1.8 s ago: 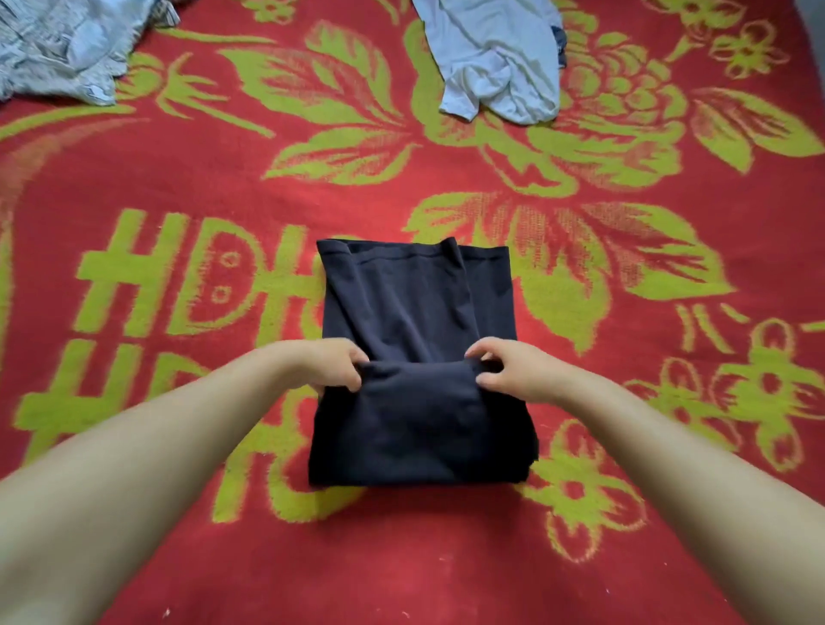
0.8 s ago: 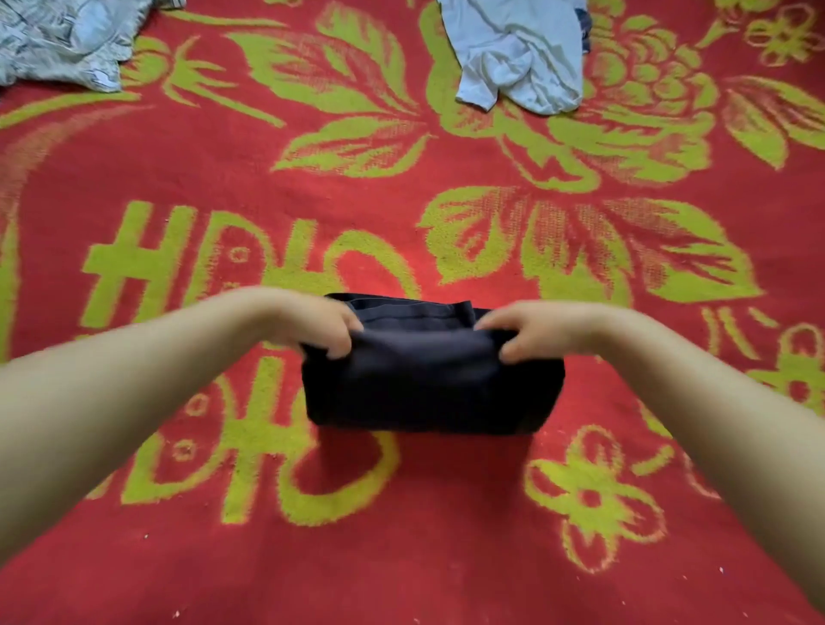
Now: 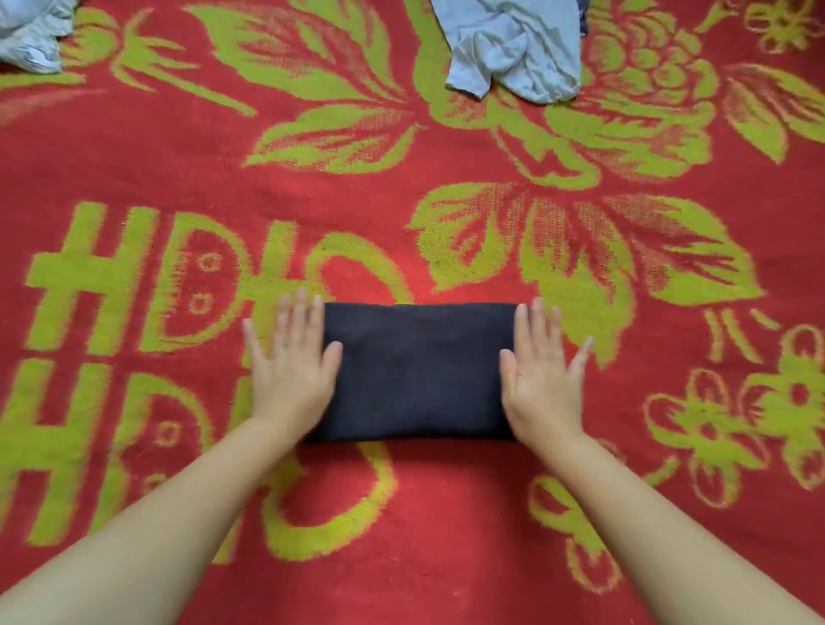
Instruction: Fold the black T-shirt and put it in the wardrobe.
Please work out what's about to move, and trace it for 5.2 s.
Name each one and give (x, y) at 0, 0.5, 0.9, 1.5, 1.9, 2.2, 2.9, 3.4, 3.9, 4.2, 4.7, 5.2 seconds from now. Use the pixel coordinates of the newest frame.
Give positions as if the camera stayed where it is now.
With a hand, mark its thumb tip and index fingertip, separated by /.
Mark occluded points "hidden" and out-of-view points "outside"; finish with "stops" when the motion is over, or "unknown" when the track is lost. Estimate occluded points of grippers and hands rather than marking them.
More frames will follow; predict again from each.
black T-shirt: (420, 371) (421, 370) (420, 362) outside hidden hidden hidden hidden hidden outside outside hidden
left hand: (335, 338)/(310, 296) (355, 429)/(333, 366) (360, 404)/(407, 361) outside unknown
right hand: (505, 347)/(523, 306) (495, 436)/(494, 375) (475, 407)/(450, 350) (320, 407)/(105, 293) unknown

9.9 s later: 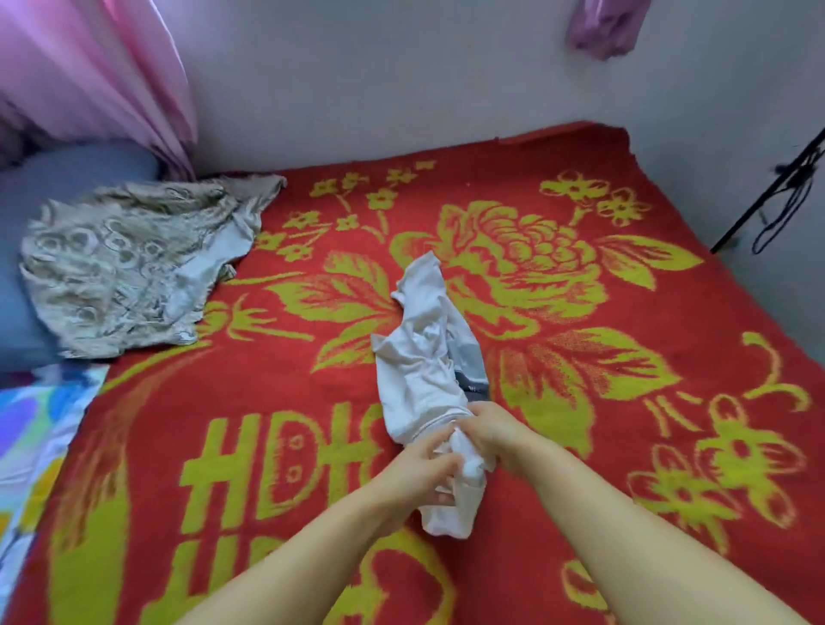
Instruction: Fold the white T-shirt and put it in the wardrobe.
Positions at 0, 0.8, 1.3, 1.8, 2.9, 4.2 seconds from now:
white printed T-shirt: (432, 380) (468, 433) (502, 386) (543, 400) (458, 391) (395, 300)
left hand: (462, 464)/(478, 431) outside unknown
right hand: (457, 427)/(452, 435) outside unknown

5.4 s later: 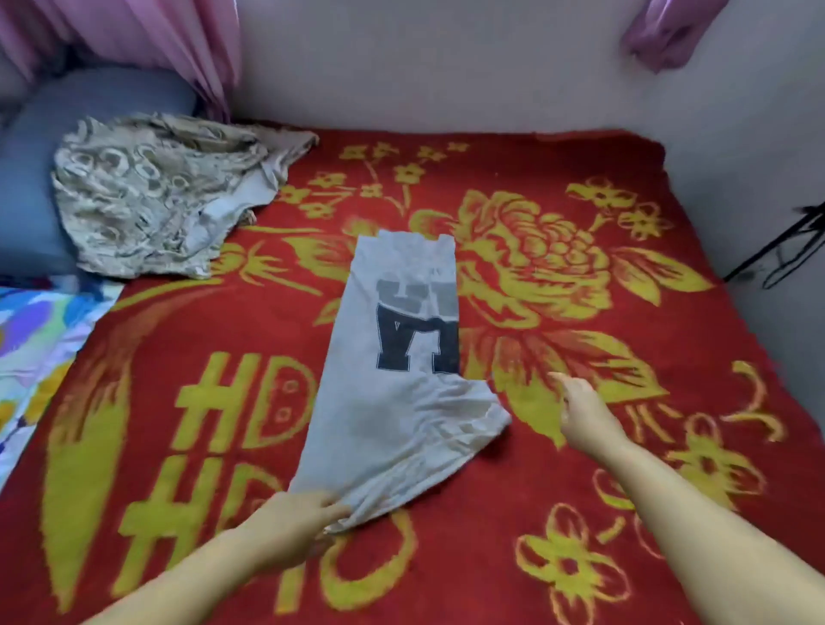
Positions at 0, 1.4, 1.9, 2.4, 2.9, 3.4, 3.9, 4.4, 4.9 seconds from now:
white printed T-shirt: (397, 376) (397, 385) (393, 384) (397, 453) (401, 418) (398, 445) (389, 462) (392, 473) (384, 461)
left hand: (313, 594)/(339, 537) (424, 529)/(443, 501) (319, 504)/(351, 487) (323, 579)/(339, 593) (365, 541)/(387, 481) (332, 555)/(365, 549) (346, 455)/(344, 440) (321, 559)/(366, 520) (331, 416)/(327, 393)
right hand: (564, 413)/(549, 377) (410, 403)/(409, 404) (435, 501)/(399, 475) (460, 579)/(421, 584) (436, 551)/(417, 487) (468, 543)/(425, 536) (435, 465)/(426, 430) (465, 527)/(425, 513) (425, 408)/(423, 382)

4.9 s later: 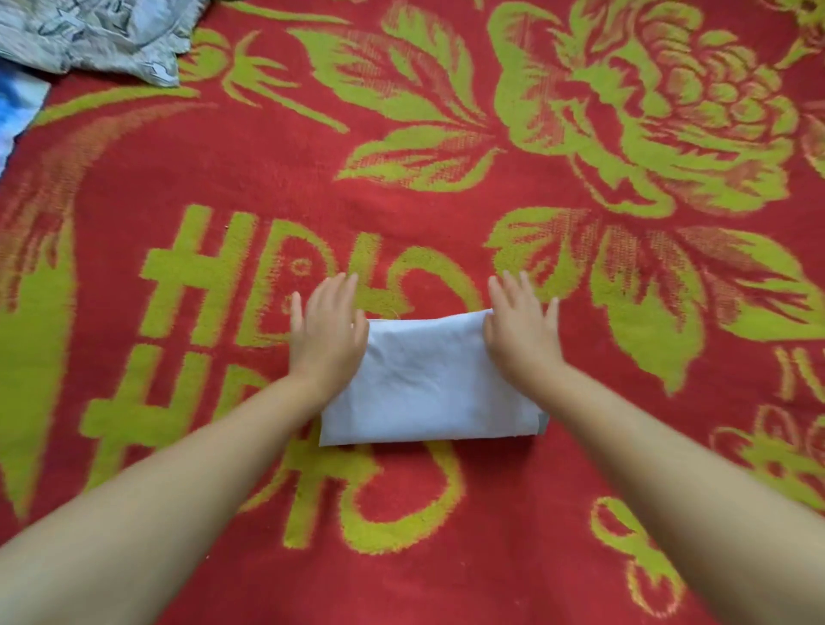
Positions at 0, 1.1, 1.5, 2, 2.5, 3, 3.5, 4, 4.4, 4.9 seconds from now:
white printed T-shirt: (428, 380) (426, 379) (431, 378) (457, 409) hidden hidden hidden hidden hidden hidden
left hand: (356, 312)/(351, 277) (355, 400)/(326, 360) (384, 425)/(396, 393) (345, 359)/(406, 294) (207, 285)/outside unknown
right hand: (494, 315)/(493, 277) (514, 384)/(519, 345) (488, 424)/(465, 384) (539, 353)/(486, 304) outside unknown

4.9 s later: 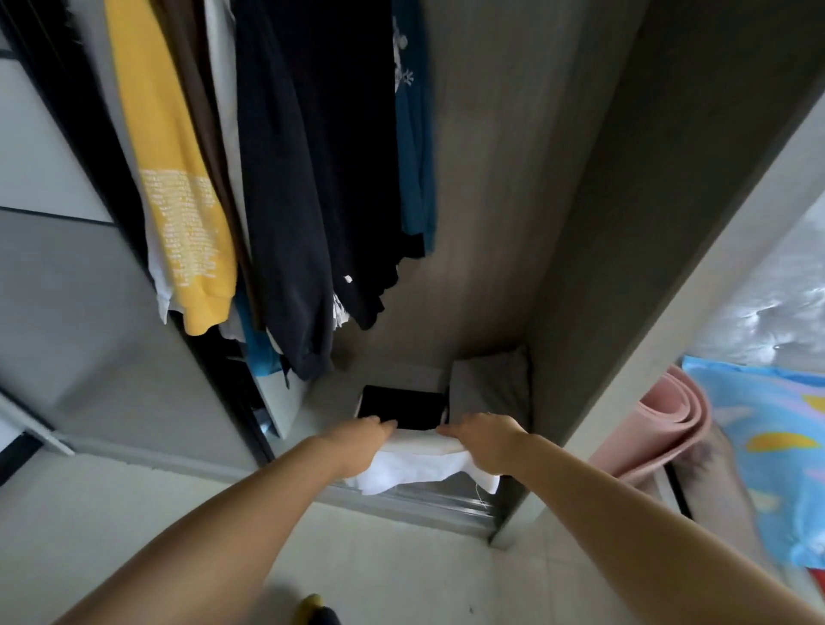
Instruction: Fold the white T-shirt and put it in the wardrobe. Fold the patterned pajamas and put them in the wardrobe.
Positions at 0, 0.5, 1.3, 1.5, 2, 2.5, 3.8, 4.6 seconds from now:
white printed T-shirt: (418, 460) (376, 394) (397, 401) (397, 402) (392, 365) (392, 365) hidden hidden
left hand: (364, 435)/(396, 410) (357, 400)/(379, 399) (376, 418)/(397, 401) (373, 421)/(397, 402) (398, 386)/(413, 374) (409, 309)/(421, 295) outside outside
right hand: (473, 440)/(435, 420) (429, 420)/(407, 410) (432, 424)/(412, 401) (431, 424)/(412, 404) (429, 395)/(424, 376) (451, 317)/(451, 297) outside outside

